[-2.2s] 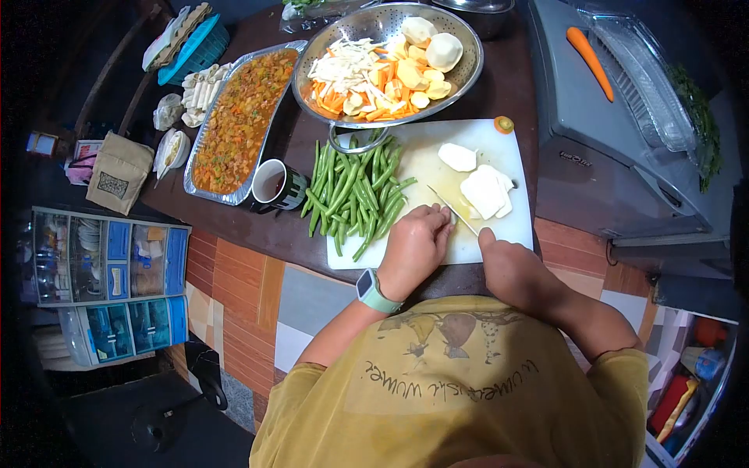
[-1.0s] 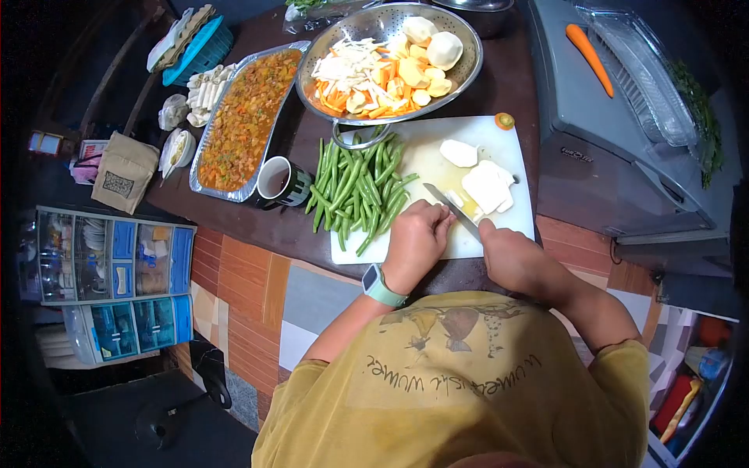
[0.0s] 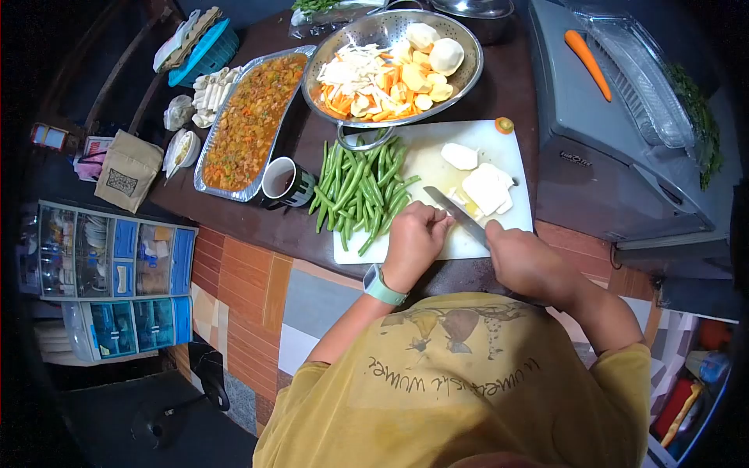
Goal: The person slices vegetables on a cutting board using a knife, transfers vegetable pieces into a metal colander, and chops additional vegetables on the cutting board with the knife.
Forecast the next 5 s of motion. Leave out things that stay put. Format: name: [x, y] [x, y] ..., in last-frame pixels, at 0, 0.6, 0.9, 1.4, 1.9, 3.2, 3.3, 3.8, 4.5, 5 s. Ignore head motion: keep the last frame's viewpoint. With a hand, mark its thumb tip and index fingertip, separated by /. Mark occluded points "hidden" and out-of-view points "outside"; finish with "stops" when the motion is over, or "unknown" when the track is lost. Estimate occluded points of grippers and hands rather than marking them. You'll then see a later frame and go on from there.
kitchen knife with blue handle: [461, 216] [463, 219] [457, 222] [461, 223] [467, 217] [461, 225] [464, 229] [456, 227] [454, 227] [451, 232]
white vegetable strips: [451, 218] [449, 223] [448, 226] [449, 227] [445, 227] [444, 229] [445, 230] [444, 230] [444, 232] [446, 214]
right hand: [498, 249]/[500, 246] [496, 249]/[502, 247] [484, 245]/[489, 245] [491, 250]/[499, 249] [493, 238]/[501, 236] [488, 248]/[497, 246] [494, 252]/[503, 250] [479, 246]/[488, 244] [475, 245]/[485, 243] [476, 254]/[486, 252]

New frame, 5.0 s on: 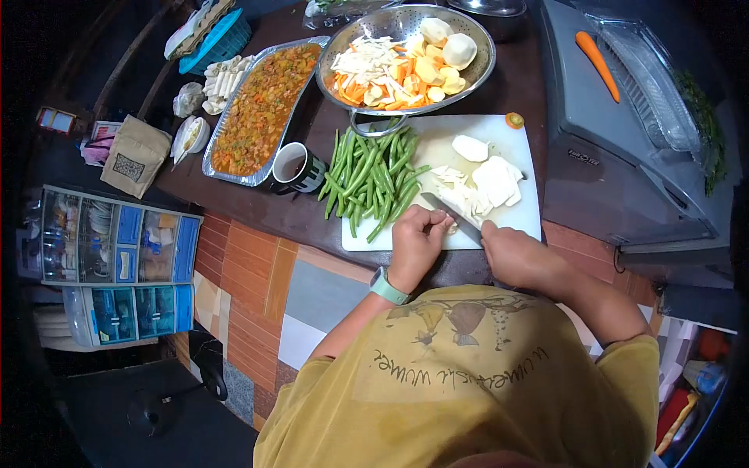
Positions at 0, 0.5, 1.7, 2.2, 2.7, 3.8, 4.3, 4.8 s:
kitchen knife with blue handle: [461, 221] [468, 222] [462, 225] [462, 220] [453, 221] [462, 230] [456, 223] [517, 213]
white vegetable strips: [456, 204] [458, 201] [458, 200] [460, 197] [458, 195] [460, 199] [457, 196] [475, 203]
left hand: [449, 221]/[441, 218] [445, 222]/[439, 218] [445, 226]/[440, 222] [444, 228]/[439, 222] [446, 227]/[440, 223] [438, 231]/[440, 227] [441, 233]/[440, 228] [487, 235]/[467, 172]
right hand: [485, 244]/[495, 243] [494, 245]/[505, 243] [493, 245]/[500, 246] [488, 240]/[499, 239] [471, 239]/[482, 236] [489, 248]/[498, 248] [476, 239]/[485, 236] [533, 232]/[539, 236]

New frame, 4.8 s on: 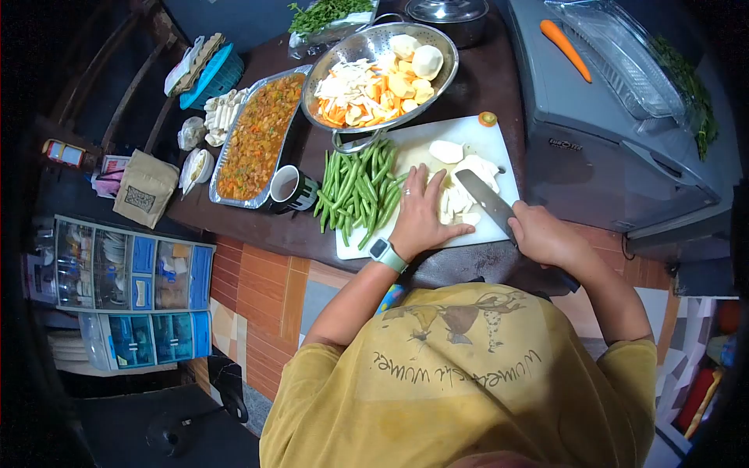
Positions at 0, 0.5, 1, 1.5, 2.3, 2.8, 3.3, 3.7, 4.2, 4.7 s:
kitchen knife with blue handle: [494, 205] [473, 193] [445, 175] [381, 53] [408, 33] [552, 98] [569, 153] [550, 162] [516, 169] [499, 194]
white vegetable strips: [456, 202] [454, 196] [438, 181] [350, 39] [351, 78] stops
stack of white vegetable slices: [481, 173] [481, 173] [481, 173] [481, 173] [481, 173] [481, 173] [481, 173] [478, 187] [456, 186] [451, 189]
rounded white vegetable piece: [446, 151] [446, 151] [446, 151] [446, 151] [446, 151] [457, 149] [473, 169] hidden hidden hidden
left hand: [469, 230]/[442, 173] [468, 208]/[448, 175] [453, 182]/[432, 163] [362, 29]/[339, 26] [340, 79]/[333, 54] [449, 159]/[461, 147] [457, 189]/[471, 185] [462, 187]/[498, 166] [455, 211]/[458, 180] [447, 215]/[439, 179]
right hand: [511, 220]/[519, 224] [482, 208]/[488, 213] [456, 208]/[456, 210] [377, 67]/[381, 69] [455, 48]/[441, 35] [566, 132]/[565, 121] [578, 181]/[578, 173] [559, 191]/[561, 181] [535, 200]/[535, 189] [517, 228]/[517, 209]

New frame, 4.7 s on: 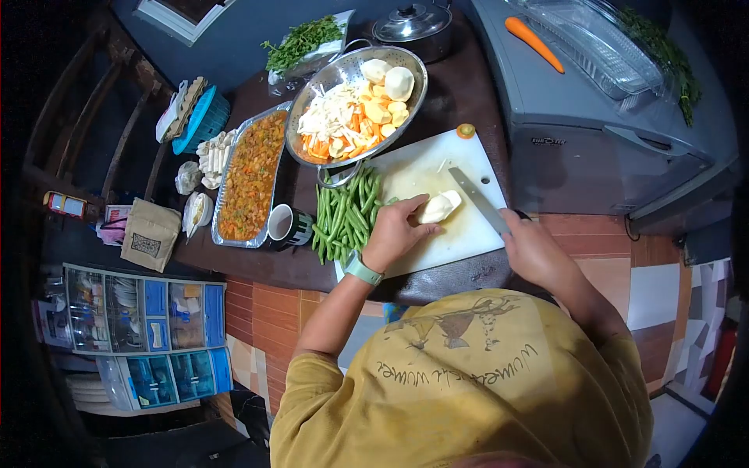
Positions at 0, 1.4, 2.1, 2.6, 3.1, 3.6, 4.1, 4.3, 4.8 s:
kitchen knife with blue handle: [485, 206] [475, 217] [474, 182] [461, 182] stops
right hand: [507, 236]/[504, 217] [499, 247]/[494, 226] [495, 218]/[489, 195] [506, 396]/[455, 406] [598, 405]/[569, 415] [623, 365]/[609, 353] [491, 358]/[467, 341] [500, 355]/[478, 335] [507, 348]/[487, 327]

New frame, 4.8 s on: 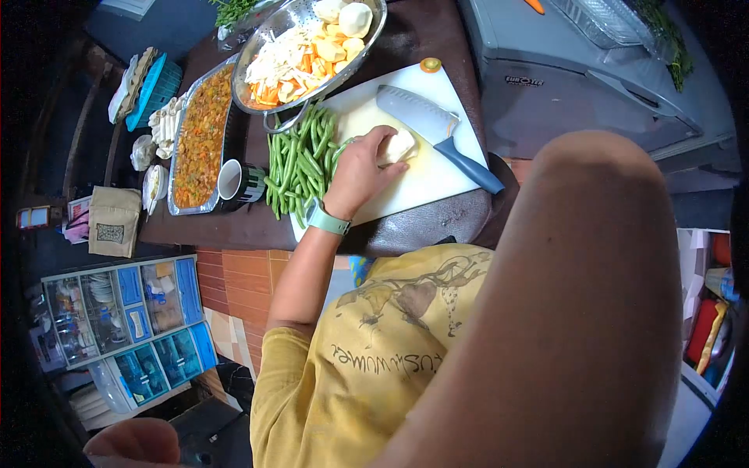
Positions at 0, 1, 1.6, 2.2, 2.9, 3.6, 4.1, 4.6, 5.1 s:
kitchen knife with blue handle: [429, 123] [429, 123] [429, 123] [429, 123] [429, 123] [423, 106] [427, 155] stops
stack of white vegetable slices: [399, 145] [398, 145] [399, 152] [390, 161] [393, 164] [398, 157] stops
left hand: [405, 166]/[392, 136] [401, 164]/[388, 134] [406, 170]/[389, 140] [406, 176]/[374, 138] [398, 182]/[381, 149] [399, 170]/[390, 153] [404, 169]/[401, 153] [405, 178]/[396, 148] [402, 173]/[395, 147]
right hand: [488, 308]/[462, 284] [488, 311]/[449, 284] [474, 321]/[427, 294] [420, 172]/[387, 127] [415, 166]/[380, 131] [460, 143]/[454, 126] [479, 197]/[455, 164] [478, 200]/[458, 147] [474, 192]/[451, 146]

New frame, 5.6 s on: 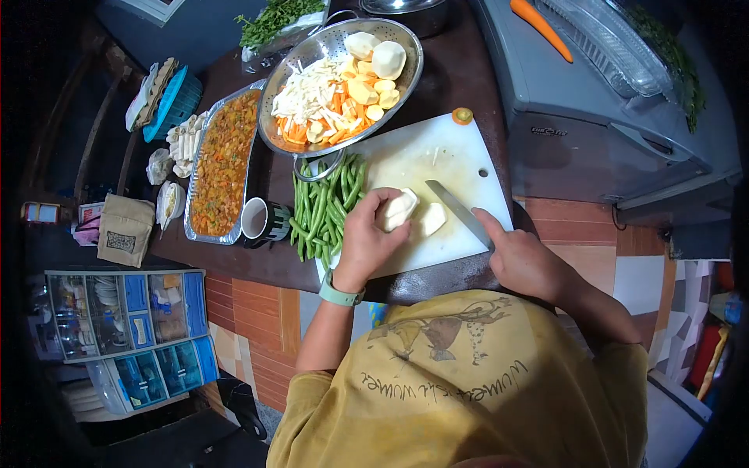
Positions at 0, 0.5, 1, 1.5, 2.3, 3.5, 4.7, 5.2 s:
kitchen knife with blue handle: [463, 215] [480, 207] [461, 216] [459, 217] [448, 218] [430, 205] [440, 218] [432, 212]
stack of white vegetable slices: [398, 209] [425, 201] [431, 220] stops
left hand: [408, 225]/[397, 196] [429, 217]/[422, 186] [441, 236]/[432, 210] [434, 231]/[436, 210] [435, 228]/[435, 213] [436, 228]/[434, 222] stops
right hand: [502, 257]/[483, 213] [513, 249]/[498, 203] [505, 268]/[477, 214] [507, 279]/[484, 225] [497, 279]/[473, 227] [479, 256]/[456, 210] [497, 267]/[462, 218] [484, 253]/[449, 209]

